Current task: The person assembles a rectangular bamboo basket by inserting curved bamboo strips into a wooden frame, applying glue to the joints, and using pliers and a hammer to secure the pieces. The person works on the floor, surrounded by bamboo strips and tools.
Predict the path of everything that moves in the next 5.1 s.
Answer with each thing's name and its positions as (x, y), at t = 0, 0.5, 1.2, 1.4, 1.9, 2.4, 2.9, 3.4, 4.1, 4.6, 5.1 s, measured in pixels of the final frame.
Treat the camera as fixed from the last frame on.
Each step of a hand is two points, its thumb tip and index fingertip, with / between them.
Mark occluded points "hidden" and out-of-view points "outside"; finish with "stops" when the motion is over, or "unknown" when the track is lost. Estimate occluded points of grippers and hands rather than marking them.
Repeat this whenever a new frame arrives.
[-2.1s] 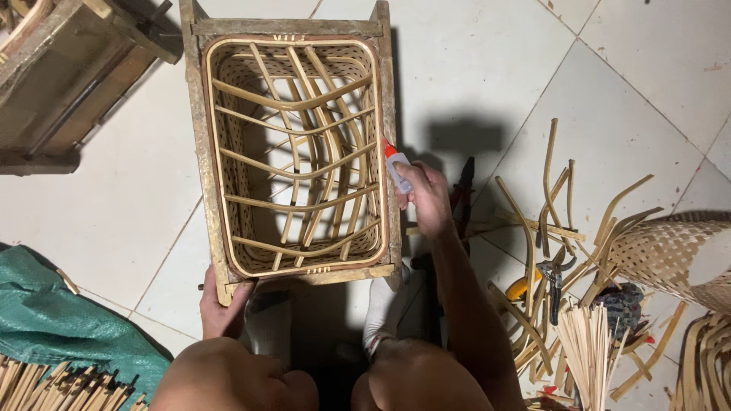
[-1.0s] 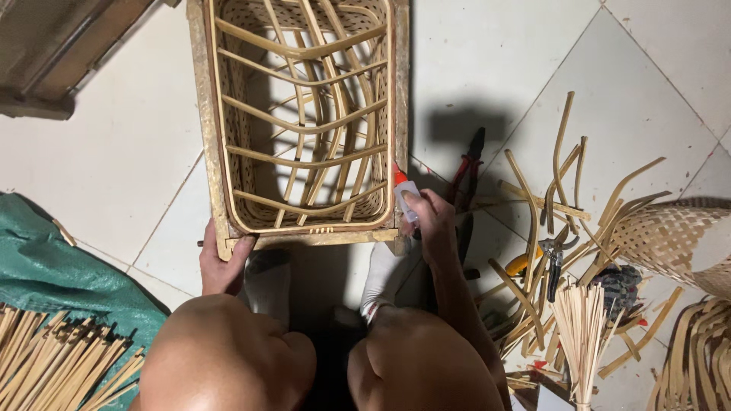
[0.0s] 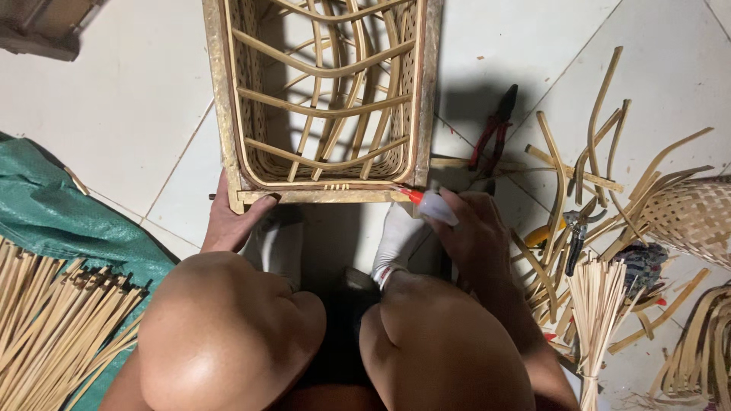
wooden mold with many-ribbed bamboo basket: (326, 71) (326, 76) (328, 76) (328, 78) (317, 77) (313, 67) (313, 46) (326, 60) (324, 58) (327, 50) (322, 64)
glue bottle with red cap: (434, 205) (429, 199) (400, 202) (398, 207) (368, 205) (331, 198) (300, 188) (226, 125) (217, 53) outside outside
left hand: (270, 201)/(246, 162) (271, 201)/(245, 160) (271, 202)/(238, 159) (270, 202)/(235, 157) (262, 205)/(235, 156) (261, 205)/(220, 158) (249, 199)/(221, 158) (252, 190)/(225, 160) (257, 189)/(230, 160) (260, 190)/(233, 160) (259, 195)/(234, 163)
right hand: (429, 223)/(445, 193) (436, 217)/(437, 188) (408, 222)/(407, 190) (405, 224)/(404, 191) (373, 225)/(373, 192) (337, 216)/(334, 185) (310, 205)/(306, 182) (234, 112)/(227, 104) (236, 31)/(200, 11) outside outside

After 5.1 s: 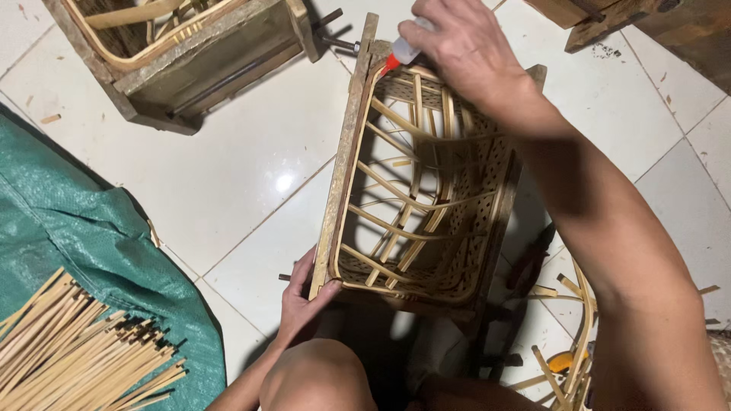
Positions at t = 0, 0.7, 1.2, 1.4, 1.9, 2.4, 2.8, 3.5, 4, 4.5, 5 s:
wooden mold with many-ribbed bamboo basket: (420, 183) (413, 184) (411, 183) (408, 181) (389, 177) (383, 176) (382, 168) (376, 159) (403, 173) (403, 173) (406, 188)
wooden mold with wide-ribbed bamboo basket: (177, 40) (177, 40) (177, 40) (177, 40) (177, 40) (177, 40) (177, 40) (177, 40) (177, 40) (177, 40) outside
glue bottle with red cap: (405, 48) (464, 82) (511, 88) (520, 91) (589, 157) (533, 195) (521, 226) (504, 273) (564, 213) (545, 180) (545, 180)
left hand: (337, 284)/(319, 248) (336, 278)/(320, 245) (337, 278)/(322, 245) (336, 274)/(322, 243) (327, 269)/(320, 245) (324, 269)/(318, 247) (320, 269)/(315, 248) (316, 268)/(311, 248) (266, 230)/(258, 214) (94, 38)/(84, 45) (175, 1)/outside
right hand: (426, 35)/(412, 31) (473, 93)/(474, 72) (515, 101)/(520, 80) (526, 100)/(532, 81) (546, 183)/(544, 179) (527, 195)/(511, 201) (516, 225)/(501, 232) (498, 271)/(484, 274) (545, 212)/(552, 210) (500, 241)/(508, 224) (471, 245)/(480, 230)

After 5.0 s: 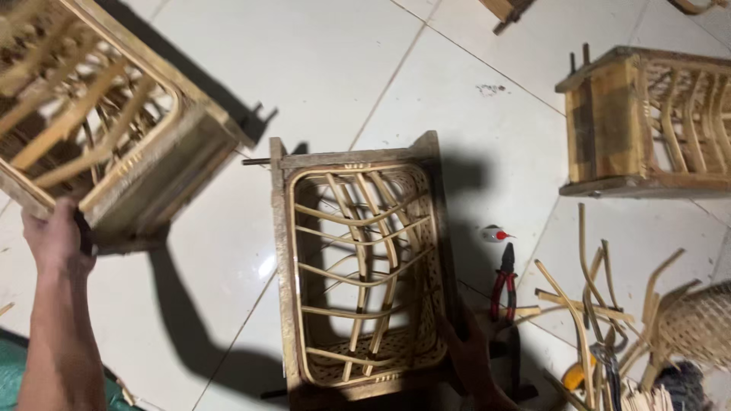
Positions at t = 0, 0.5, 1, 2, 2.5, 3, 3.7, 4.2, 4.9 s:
wooden mold with many-ribbed bamboo basket: (365, 272) (357, 271) (358, 245) (131, 208) stops
wooden mold with wide-ribbed bamboo basket: (91, 120) (218, 52) (188, 64) stops
wooden mold with six-ribbed bamboo basket: (660, 123) (660, 123) (660, 123) (660, 123) (660, 123) (660, 123) (660, 123) (710, 164) (473, 227)
glue bottle with red cap: (493, 234) (493, 234) (493, 234) (493, 234) (493, 234) (516, 235) (552, 262) stops
left hand: (76, 198)/(51, 191) (220, 54)/(216, 63) (309, 308)/(272, 267) (196, 360)/(112, 355) (113, 300)/(48, 286) (201, 268)/(150, 244) (295, 330)/(268, 299) (276, 331)/(253, 303) (323, 311)/(307, 269)
right hand: (442, 320)/(448, 297) (439, 317)/(444, 295) (428, 367)/(443, 318) (287, 288)/(288, 252) (435, 305)/(447, 296) (510, 233)/(525, 226) (650, 225)/(680, 219) (607, 165)/(642, 162) (407, 302)/(423, 283)

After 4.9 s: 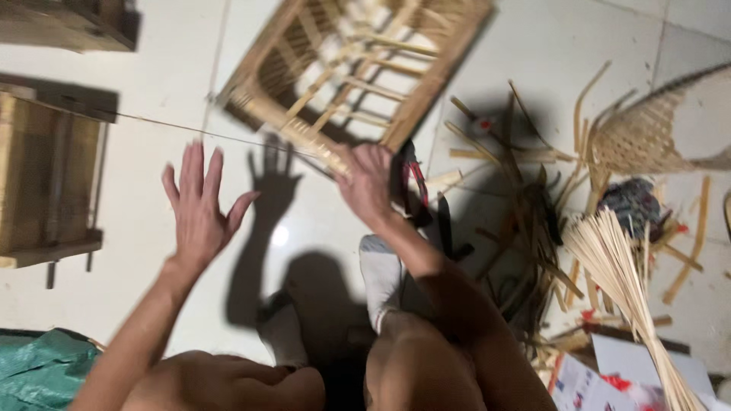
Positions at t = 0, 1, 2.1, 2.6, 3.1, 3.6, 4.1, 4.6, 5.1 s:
wooden mold with six-ribbed bamboo basket: (360, 69) (292, 156) (276, 160) (282, 139) (284, 118) (272, 112) (273, 121) (282, 128) (273, 129)
dark claw hammer: (423, 228) (465, 254) (337, 252) (215, 234) (187, 210) (142, 86) (149, 37) outside (353, 13)
left hand: (253, 194)/(215, 150) (288, 271)/(295, 249) (228, 268)/(220, 248) (199, 256)/(208, 237) (232, 253)/(216, 225) (208, 193)/(206, 178) (207, 180)/(200, 173) (218, 181)/(207, 176) (213, 219)/(183, 195)
right hand: (335, 171)/(338, 143) (462, 280)/(467, 271) (360, 277)/(355, 248) (249, 244)/(232, 219) (225, 226)/(205, 196) (186, 108)/(175, 92) (185, 61)/(179, 48) (300, 23)/(294, 5) (362, 32)/(357, 13)

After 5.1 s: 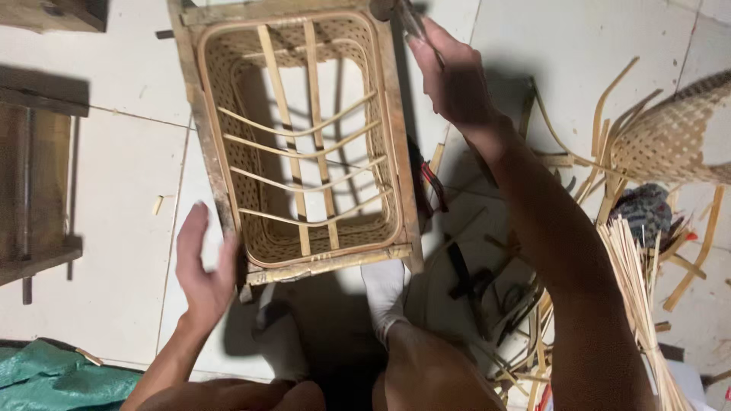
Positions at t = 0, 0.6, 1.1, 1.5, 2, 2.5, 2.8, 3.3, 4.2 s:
wooden mold with six-ribbed bamboo basket: (299, 137) (308, 140) (310, 148) (315, 157) (309, 133) (291, 136) (299, 131) (314, 135) (303, 132)
dark claw hammer: (405, 17) (430, 176) (416, 156) (420, 263) (385, 232) outside (460, 95) (479, 184) (477, 185)
left hand: (233, 235)/(202, 208) (267, 262)/(303, 246) (287, 271)/(304, 253) (289, 267)/(307, 252) (291, 279)/(285, 256) (231, 224)/(200, 196) (198, 185)/(181, 162) (248, 37)/outside (267, 34)/outside
right hand: (414, 40)/(408, 16) (444, 206)/(446, 180) (432, 185)/(428, 159) (432, 294)/(433, 264) (405, 258)/(398, 232) (342, 21)/(334, 5) (465, 125)/(468, 106) (475, 202)/(485, 192) (302, 29)/(304, 16)

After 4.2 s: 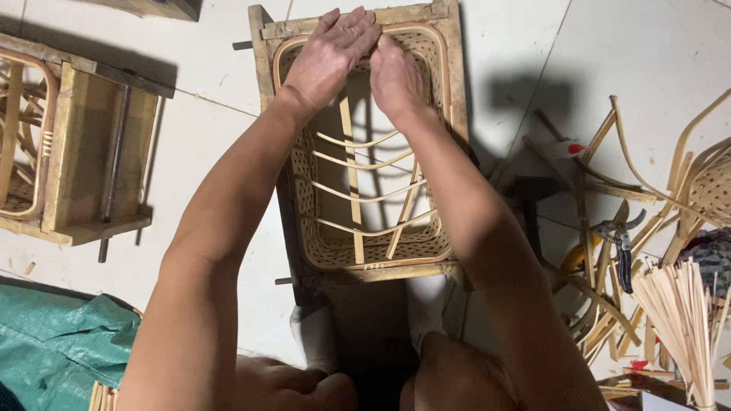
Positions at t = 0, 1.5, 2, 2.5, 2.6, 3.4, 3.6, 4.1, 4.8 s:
wooden mold with six-ribbed bamboo basket: (365, 148) (377, 154) (344, 151) (357, 148) stops
red and black pliers: (488, 213) (488, 213) (490, 192) (523, 171) (465, 129) (326, 71) (332, 72) (335, 69) (394, 41)
left hand: (342, 54)/(376, 20) (320, 65)/(339, 42) (306, 12)/(317, 21) (295, 28)/(304, 37) (294, 25)/(297, 38) (293, 16)/(297, 33) (293, 19)/(295, 37) (292, 13)/(298, 29) (297, 67)/(286, 28)
right hand: (376, 50)/(379, 37) (352, 58)/(352, 59) (492, 222)/(504, 198) (501, 194)/(505, 194) (461, 180)/(455, 168) (333, 88)/(320, 98) (345, 85)/(344, 101) (349, 99)/(340, 99) (395, 64)/(407, 95)

